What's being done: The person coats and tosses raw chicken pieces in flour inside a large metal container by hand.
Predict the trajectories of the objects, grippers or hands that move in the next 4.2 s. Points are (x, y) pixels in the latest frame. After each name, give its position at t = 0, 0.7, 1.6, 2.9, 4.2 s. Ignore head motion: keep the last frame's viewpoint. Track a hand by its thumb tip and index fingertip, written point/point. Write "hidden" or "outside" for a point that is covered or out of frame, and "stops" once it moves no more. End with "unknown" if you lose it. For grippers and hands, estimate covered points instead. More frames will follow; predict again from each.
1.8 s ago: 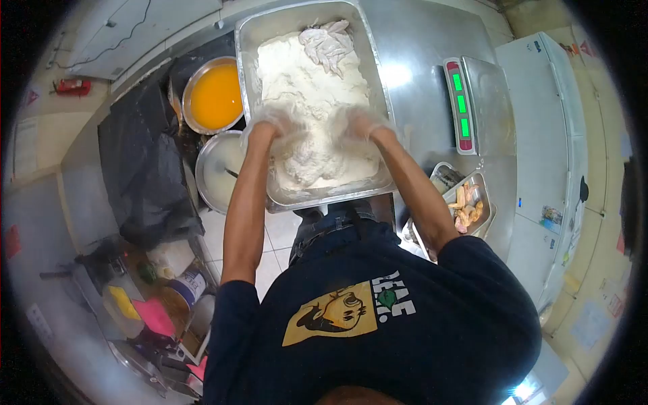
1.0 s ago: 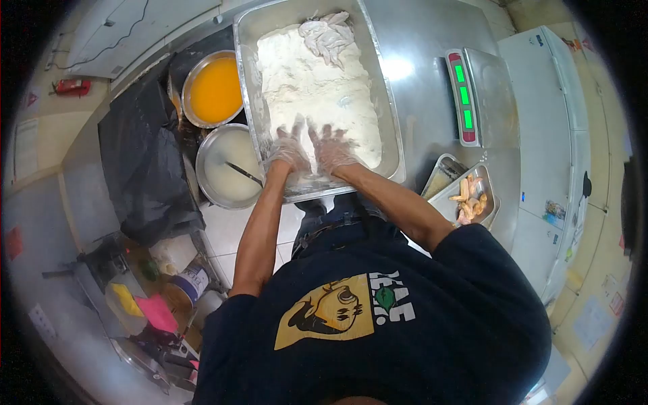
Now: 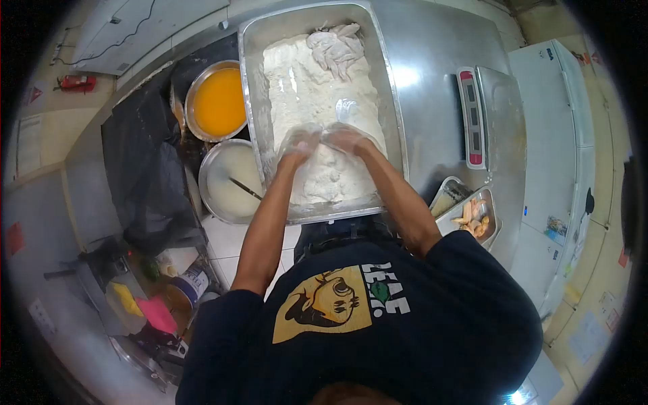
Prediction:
left hand: (317, 139)/(316, 136) (308, 172)/(298, 153) (343, 158)/(325, 135) (331, 167)/(329, 159) (320, 172)/(313, 143)
right hand: (326, 142)/(327, 138) (349, 155)/(340, 139) (350, 162)/(350, 135) (346, 151)/(344, 131) (343, 162)/(342, 137)

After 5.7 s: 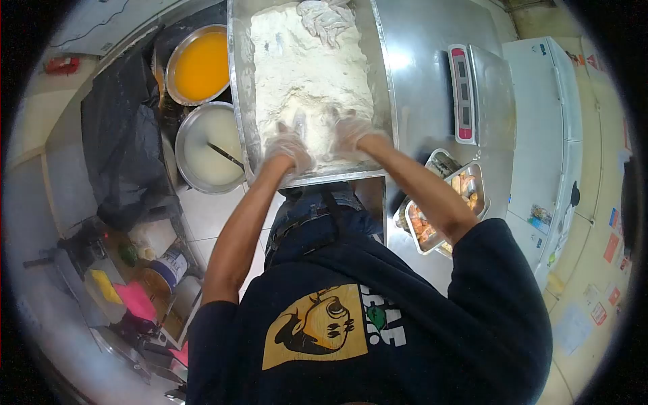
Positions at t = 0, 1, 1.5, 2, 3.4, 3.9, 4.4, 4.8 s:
left hand: (307, 152)/(297, 118) (301, 149)/(290, 137) (307, 145)/(292, 138) (307, 146)/(295, 130) (312, 155)/(301, 128) (303, 150)/(299, 122) (288, 81)/(283, 79) (275, 27)/(268, 28)
right hand: (336, 145)/(335, 118) (336, 137)/(333, 119) (336, 134)/(326, 108) (332, 133)/(335, 122) (338, 148)/(336, 110) (327, 134)/(333, 111) (323, 79)/(323, 74) (274, 24)/(276, 20)

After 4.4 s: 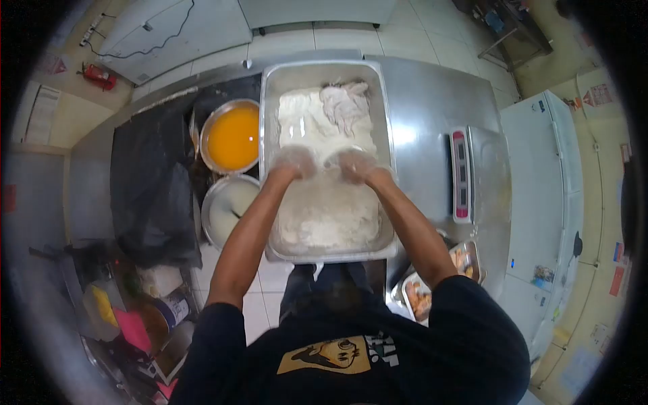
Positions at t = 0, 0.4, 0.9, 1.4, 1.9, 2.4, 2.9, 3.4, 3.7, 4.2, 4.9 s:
flour-coated chicken piece: hidden hidden hidden hidden hidden hidden hidden hidden hidden (350, 196) (329, 201)
left hand: (308, 168)/(304, 164) (300, 111)/(294, 110) (296, 136)/(293, 134) (318, 199)/(315, 190) (324, 225)/(318, 195) (323, 218)/(315, 204) (323, 213)/(320, 201) (329, 213)/(324, 197) (323, 214)/(321, 207) (327, 222)/(320, 212) (328, 210)/(323, 195)
right hand: (338, 170)/(338, 165) (299, 109)/(301, 104) (315, 132)/(313, 129) (335, 197)/(331, 188) (346, 213)/(343, 187) (341, 217)/(345, 192) (340, 208)/(340, 188) (338, 213)/(339, 191) (345, 210)/(351, 205) (352, 208)/(352, 203) (333, 211)/(333, 204)

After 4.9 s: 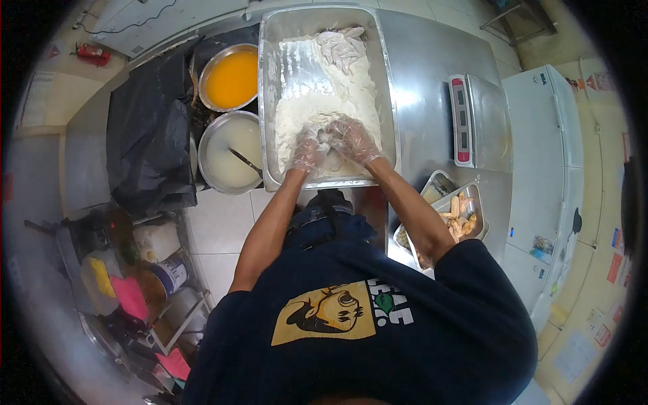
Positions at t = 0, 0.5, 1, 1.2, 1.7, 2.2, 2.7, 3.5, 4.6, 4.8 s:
flour-coated chicken piece: (328, 135) (334, 126) (325, 98) (303, 54) (289, 49) stops
flour-coated chicken piece: hidden hidden hidden hidden hidden (350, 138) (350, 138) (331, 135) (293, 36) (293, 36)
left hand: (327, 140)/(322, 125) (347, 144)/(326, 112) (329, 133)/(312, 108) (315, 153)/(305, 140) (315, 158)/(314, 153) (322, 155)/(316, 147) (317, 148)/(310, 142) (326, 144)/(320, 133) (312, 157)/(303, 149) (312, 162)/(305, 154)
right hand: (333, 137)/(332, 130) (333, 126)/(332, 123) (322, 92)/(324, 88) (317, 67)/(321, 56) (355, 145)/(359, 145) (347, 149)/(346, 140) (346, 143)/(346, 139) (332, 136)/(330, 131) (360, 153)/(366, 150) (360, 158)/(366, 153)

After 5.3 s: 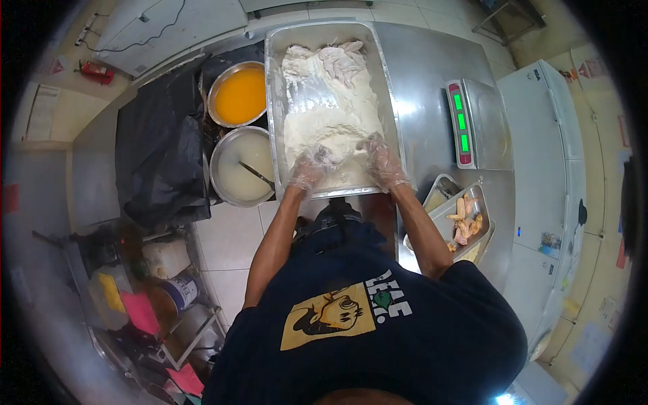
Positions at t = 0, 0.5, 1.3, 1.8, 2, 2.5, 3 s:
flour-coated chicken piece: (324, 156) (339, 146) (343, 152) (350, 139) (348, 132) (314, 66) (314, 66)
left hand: (336, 165)/(330, 157) (341, 154)/(338, 146) (339, 163)/(332, 149) (361, 156)/(331, 123) (366, 165)/(335, 129) (323, 175)/(309, 152) (327, 168)/(314, 167)
right hand: (361, 158)/(365, 149) (350, 152)/(350, 147) (348, 152)/(350, 148) (350, 135)/(352, 134) (347, 127)/(349, 128) (343, 133)/(354, 122) (358, 162)/(363, 152)

